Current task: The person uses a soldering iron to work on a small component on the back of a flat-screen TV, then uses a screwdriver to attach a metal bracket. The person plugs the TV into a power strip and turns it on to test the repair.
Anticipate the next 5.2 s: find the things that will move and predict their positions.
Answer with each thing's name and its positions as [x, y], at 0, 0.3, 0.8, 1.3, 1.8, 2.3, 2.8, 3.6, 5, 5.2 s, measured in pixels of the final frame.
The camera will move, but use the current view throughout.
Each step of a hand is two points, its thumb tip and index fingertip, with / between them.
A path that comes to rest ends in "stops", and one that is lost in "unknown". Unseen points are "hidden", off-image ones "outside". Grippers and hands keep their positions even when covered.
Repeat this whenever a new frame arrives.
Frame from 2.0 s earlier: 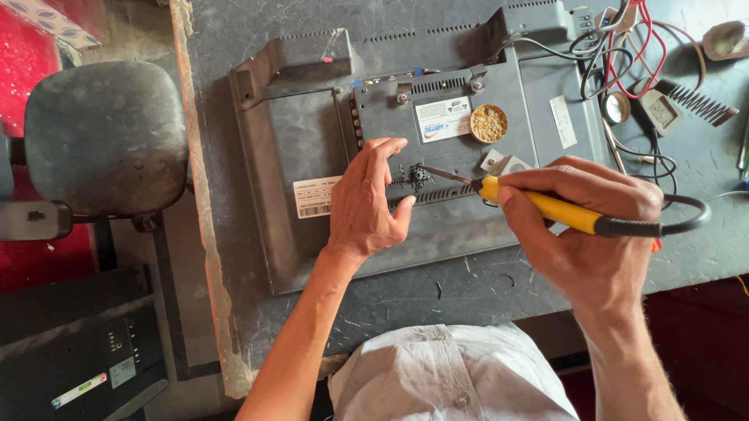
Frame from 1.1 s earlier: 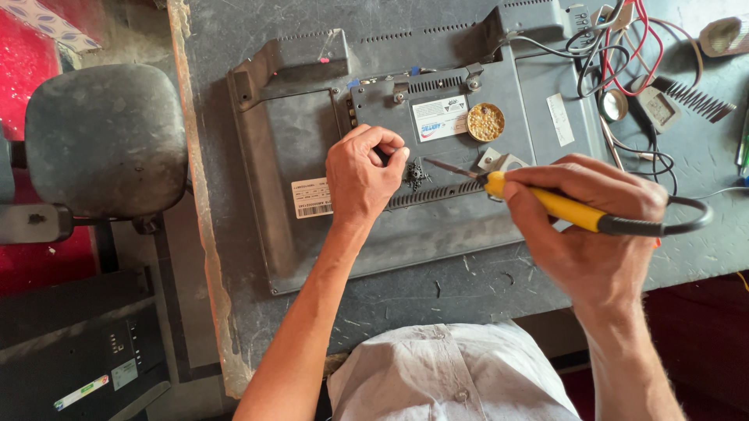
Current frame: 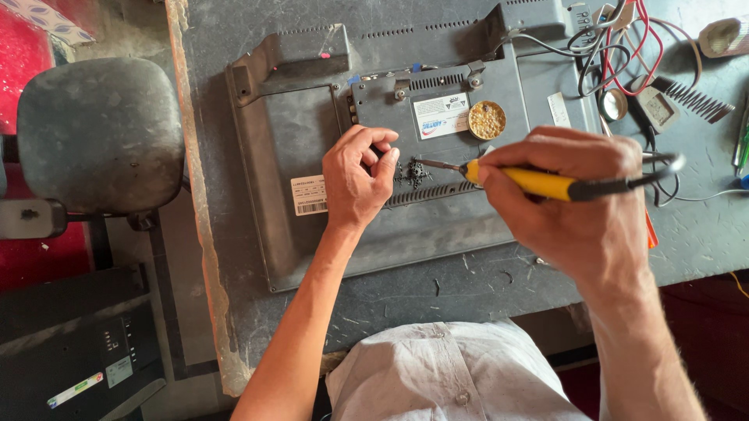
yellow soldering iron: [513, 179] [507, 162] [504, 159] [570, 182] [500, 243] [469, 278] [459, 271] [463, 258] stops
left hand: [395, 149]/[394, 138] [392, 150]/[390, 132] [391, 149]/[389, 131] [407, 147]/[398, 143] [367, 192]/[347, 154] [363, 186]/[357, 155] [360, 185]/[357, 152] stops
right hand: [490, 165]/[487, 158] [480, 155]/[481, 144] [478, 154]/[477, 145] [559, 164]/[557, 153] [507, 245]/[510, 225] [470, 293]/[481, 277] [458, 286]/[467, 272] [478, 269]/[476, 253] [474, 272]/[475, 255] [474, 273]/[475, 256]

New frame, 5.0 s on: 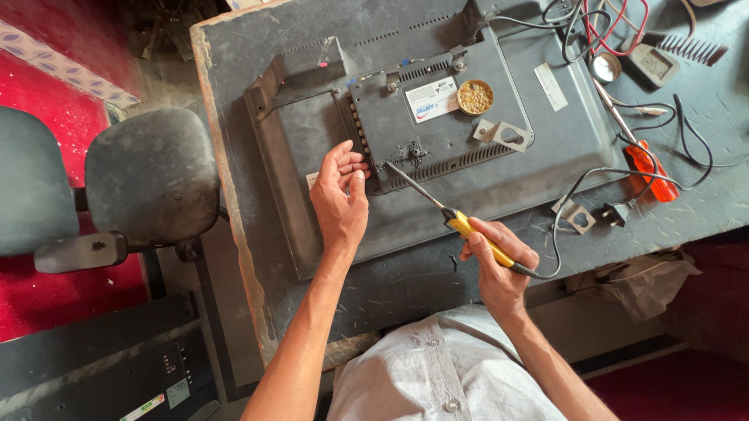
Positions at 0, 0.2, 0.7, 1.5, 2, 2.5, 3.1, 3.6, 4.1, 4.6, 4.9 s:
yellow soldering iron: [461, 223] [461, 222] [463, 221] [472, 218] [475, 218] [478, 214] [485, 213] [488, 212] [488, 213] [493, 213] [520, 176]
right hand: [473, 235]/[471, 219] [473, 236]/[471, 220] [478, 235]/[475, 219] [490, 227]/[487, 212] [497, 226]/[491, 212] [501, 219]/[495, 208] [509, 218]/[502, 209] [511, 217]/[504, 207] [505, 219]/[501, 209] [516, 217]/[508, 208] [547, 171]/[541, 166]

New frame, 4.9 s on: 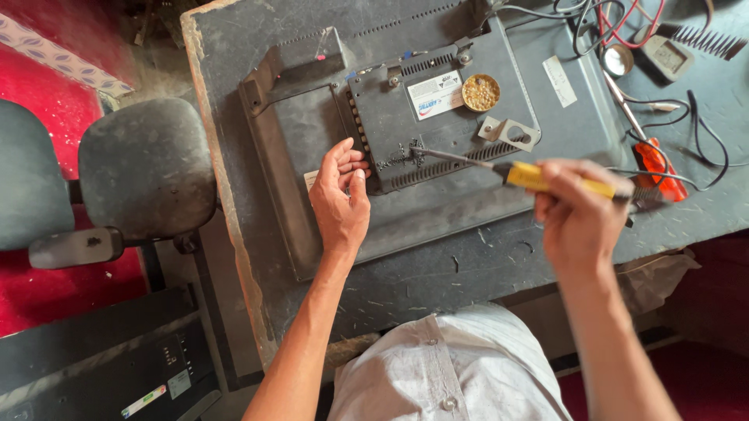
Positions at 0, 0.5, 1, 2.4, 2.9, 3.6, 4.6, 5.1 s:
yellow soldering iron: [527, 177] [521, 127] [591, 149] outside outside outside stops
metal keyhole bracket: [582, 215] [582, 215] [582, 215] [582, 215] [582, 215] [582, 215] [501, 193] [419, 176]
small silver screw: hidden [559, 231] [559, 231] [559, 231] [516, 211] [443, 178] [384, 168] [398, 160]
left hand: [357, 172]/[351, 140] [359, 170]/[349, 137] [417, 161]/[397, 152] [554, 228]/[558, 209] [564, 240]/[561, 239] [441, 188]/[442, 178] [379, 165]/[380, 153] [397, 167]/[393, 154]
right hand: [555, 171]/[549, 166] [535, 112]/[532, 110] [623, 149]/[614, 143] outside outside [652, 150]/[650, 140] [494, 216]/[506, 185] [423, 169]/[425, 157]

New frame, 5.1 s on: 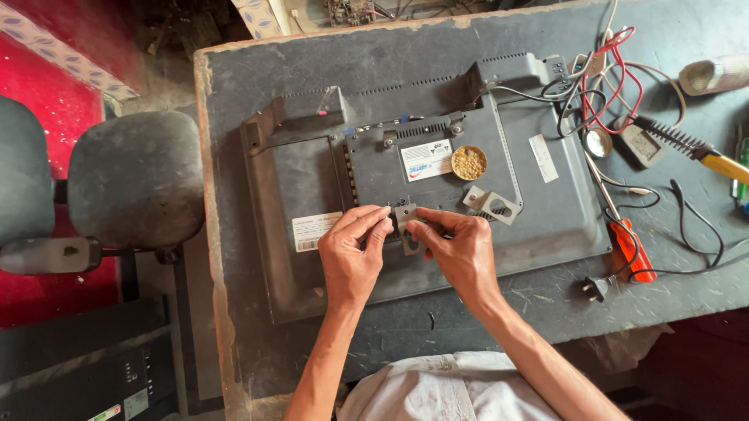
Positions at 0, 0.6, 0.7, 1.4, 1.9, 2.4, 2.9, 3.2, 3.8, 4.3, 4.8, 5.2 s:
orange-handled screwdriver: [620, 226] [620, 226] [620, 226] [620, 226] [620, 226] [619, 218] [679, 217] outside [478, 186] [459, 182] [440, 165] [440, 158]
metal keyhole bracket: [408, 228] [409, 230] [409, 229] [412, 233] [421, 225] [424, 225] [419, 229] stops
small silver screw: [390, 213] hidden hidden hidden hidden hidden [412, 209] [413, 211] [411, 209] [411, 208] [411, 216] [412, 216]
left hand: [388, 219]/[386, 207] [403, 209]/[402, 203] [405, 205]/[406, 201] [412, 208]/[410, 201] [408, 214]/[408, 205] [406, 214]/[410, 201] [407, 215]/[416, 202] [407, 216]/[415, 204] stops
right hand: [412, 223]/[416, 210] [412, 222]/[414, 210] [412, 221]/[414, 211] [415, 219]/[415, 209] [514, 237]/[515, 220] [641, 262]/[644, 240] [717, 255]/[733, 246] outside [500, 164]/[540, 102] [453, 167]/[490, 98] [425, 165]/[450, 63] [430, 168]/[446, 68]

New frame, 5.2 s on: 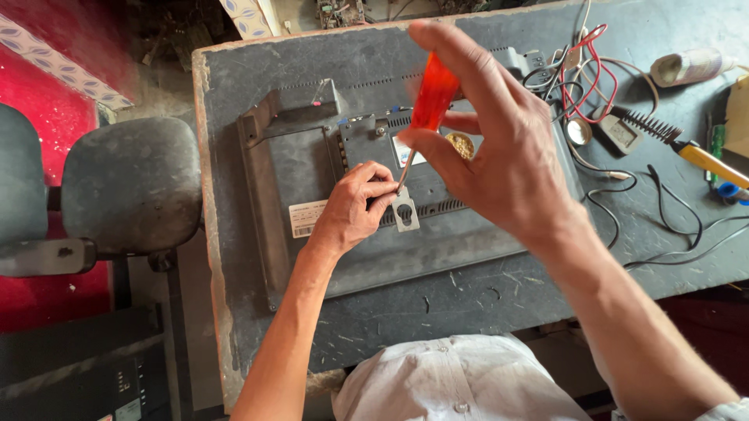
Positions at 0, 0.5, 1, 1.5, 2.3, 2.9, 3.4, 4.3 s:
orange-handled screwdriver: [423, 126] [422, 123] [424, 128] [425, 128] [422, 131] [416, 136] [421, 143] [418, 143]
right hand: [413, 132]/[423, 32] [397, 138]/[419, 31] [405, 136]/[414, 43] [397, 147]/[422, 45] [398, 142]/[415, 46] [399, 152]/[413, 64] [402, 153]/[422, 68] [402, 150]/[408, 76]

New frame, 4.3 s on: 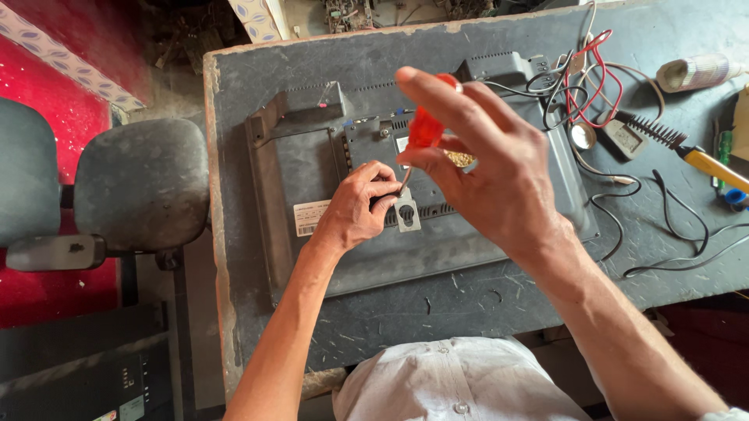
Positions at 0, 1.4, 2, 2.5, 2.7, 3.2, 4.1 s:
orange-handled screwdriver: [420, 143] [425, 149] [420, 149] [417, 160] [419, 158] [418, 158] [553, 139]
left hand: [393, 202]/[402, 188] [394, 213]/[401, 168] [409, 231]/[402, 179] [409, 232]/[402, 182] [408, 232]/[401, 182] [408, 232]/[400, 183] [497, 209]/[460, 188]
right hand: [405, 151]/[411, 78] [419, 156]/[425, 88] [420, 156]/[427, 89] [411, 158]/[414, 107] [413, 156]/[418, 104] [411, 160]/[419, 99] [539, 134]/[628, 56]

